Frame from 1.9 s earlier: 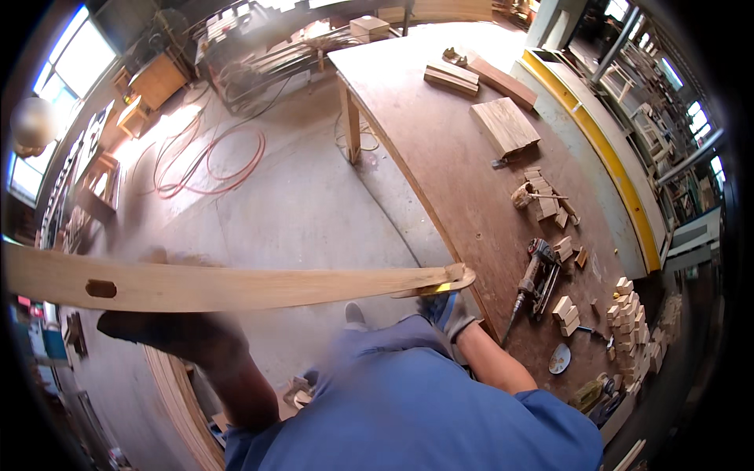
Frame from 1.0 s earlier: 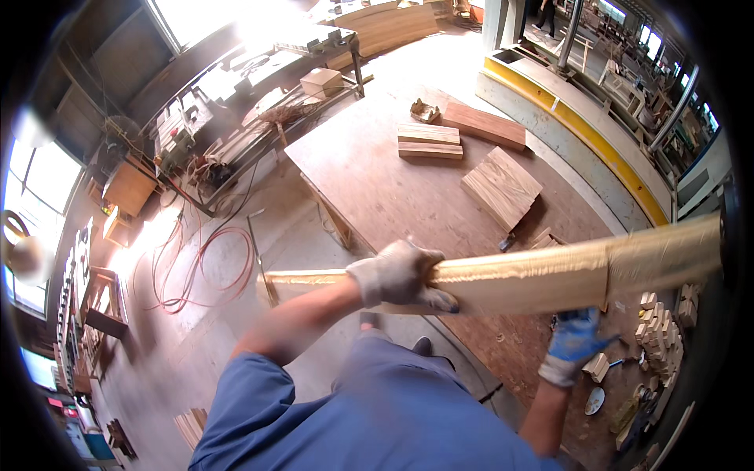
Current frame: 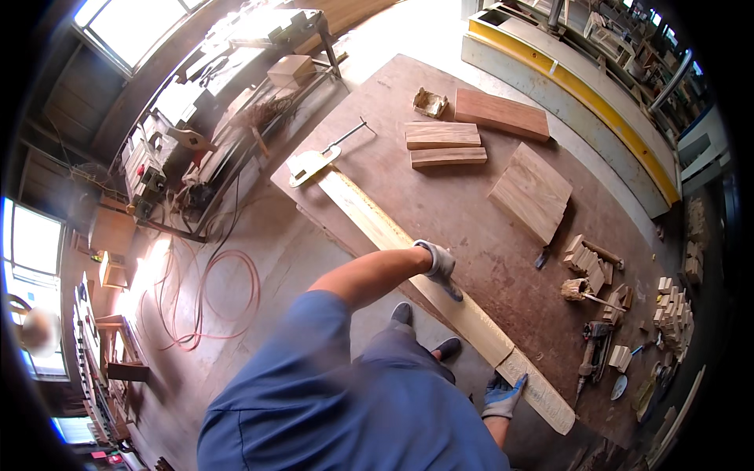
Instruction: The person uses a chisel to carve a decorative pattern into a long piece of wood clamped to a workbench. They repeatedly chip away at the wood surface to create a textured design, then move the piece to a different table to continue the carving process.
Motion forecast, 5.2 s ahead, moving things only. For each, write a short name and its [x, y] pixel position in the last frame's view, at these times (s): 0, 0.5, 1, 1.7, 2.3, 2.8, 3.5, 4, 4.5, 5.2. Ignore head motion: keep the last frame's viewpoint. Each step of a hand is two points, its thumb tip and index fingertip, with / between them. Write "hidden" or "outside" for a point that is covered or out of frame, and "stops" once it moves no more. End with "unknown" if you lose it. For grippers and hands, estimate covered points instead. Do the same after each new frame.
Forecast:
long carved wooden rail: [438, 292] [428, 259] [415, 237] [415, 237] [415, 237] [415, 237] [415, 237] [413, 252] [394, 241] [400, 248]
metal C-clamp with yellow tape: [317, 167] [311, 156] [311, 156] [311, 156] [311, 156] [311, 156] [311, 156] [310, 158] [310, 149] [324, 173]
left hand: [458, 301]/[437, 278] [455, 261]/[446, 252] [389, 327]/[384, 324] [324, 366]/[326, 371] [274, 279]/[277, 283] [280, 230]/[282, 233] [309, 172]/[309, 166] [309, 176]/[311, 172] [311, 167]/[311, 164] [313, 157]/[306, 158]
right hand: [525, 375]/[514, 365] [517, 345]/[500, 344] [465, 340]/[462, 346] [419, 287]/[435, 271] [407, 279]/[433, 257] [401, 285]/[425, 261] [393, 275]/[426, 277] [406, 267]/[425, 280] [387, 139]/[393, 151] [378, 117]/[379, 125]

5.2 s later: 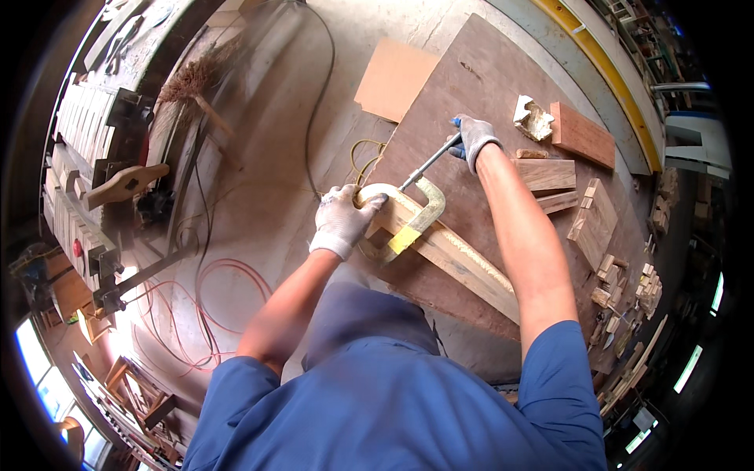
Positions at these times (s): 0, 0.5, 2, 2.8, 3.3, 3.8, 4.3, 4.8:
long carved wooden rail: [467, 265] [472, 273] [461, 266] [482, 242] [482, 242] [482, 242] [469, 251] [428, 208]
metal C-clamp with yellow tape: [411, 230] [411, 238] [425, 266] [468, 352] [473, 407] [496, 420] [534, 395] [549, 384]
left hand: [382, 201]/[357, 190] [379, 202]/[355, 201] [371, 184]/[358, 198] [402, 310]/[411, 293] [452, 376]/[449, 374] [498, 400]/[500, 393] [520, 323]/[542, 302] [496, 289]/[522, 266]
right hand: [455, 117]/[451, 126] [451, 123]/[459, 147] [474, 232]/[460, 229] [556, 345]/[545, 329] [483, 386]/[482, 382] [472, 400]/[470, 400] [504, 401]/[493, 405] [527, 387]/[519, 390]

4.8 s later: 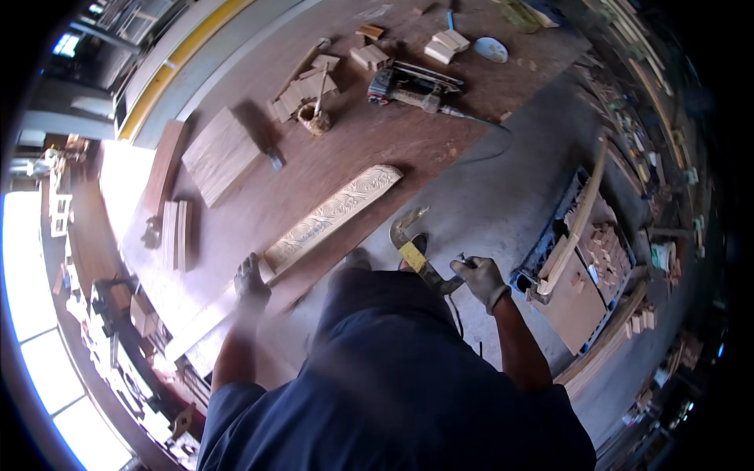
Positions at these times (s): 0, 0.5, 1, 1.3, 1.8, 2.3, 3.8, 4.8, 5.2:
long carved wooden rail: [257, 277] [271, 278] [273, 281] [268, 286] [265, 287] [268, 281] [275, 275] [260, 275] [259, 275]
metal C-clamp with yellow tape: [416, 258] [406, 245] [392, 210] [359, 216] [360, 209] [398, 161] [381, 145] stops
small wooden block: [438, 53] [438, 53] [438, 53] [438, 53] [438, 53] [438, 53] [438, 53] [447, 58] [414, 81]
left hand: [272, 283]/[253, 253] [357, 229]/[335, 194] [359, 224]/[342, 193] [358, 229]/[340, 195] [357, 231]/[337, 195] [384, 210]/[370, 178] [358, 227]/[339, 195] [325, 226]/[313, 197] [332, 222]/[319, 195]
right hand: [454, 266]/[460, 276] [454, 257]/[464, 267] [448, 225]/[458, 236] [404, 228]/[415, 237] [398, 222]/[409, 232] [445, 181]/[453, 192] [441, 153]/[450, 141] [452, 69]/[467, 57] [439, 84]/[438, 92]

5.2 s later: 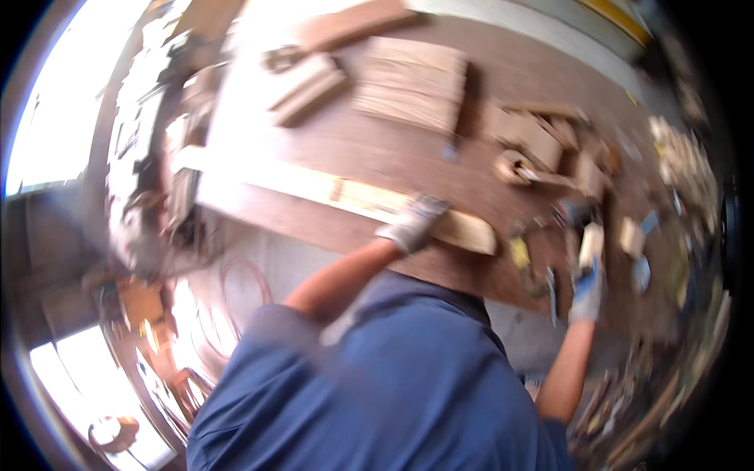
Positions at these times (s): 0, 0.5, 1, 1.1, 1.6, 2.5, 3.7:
small wooden block: [591, 244] [499, 241] [491, 228] [489, 217] [487, 210] [483, 249] [486, 242]
left hand: [430, 232]/[446, 205] [449, 229]/[460, 205] [468, 224]/[473, 207] [474, 219]/[482, 213] [476, 191]/[485, 190] [455, 253]/[454, 246] [442, 235]/[444, 196]
right hand: [595, 258]/[588, 259] [523, 246]/[513, 249] [501, 243]/[502, 239] [496, 233]/[497, 227] [476, 225]/[485, 220] [480, 252]/[475, 263] [463, 255]/[498, 240]

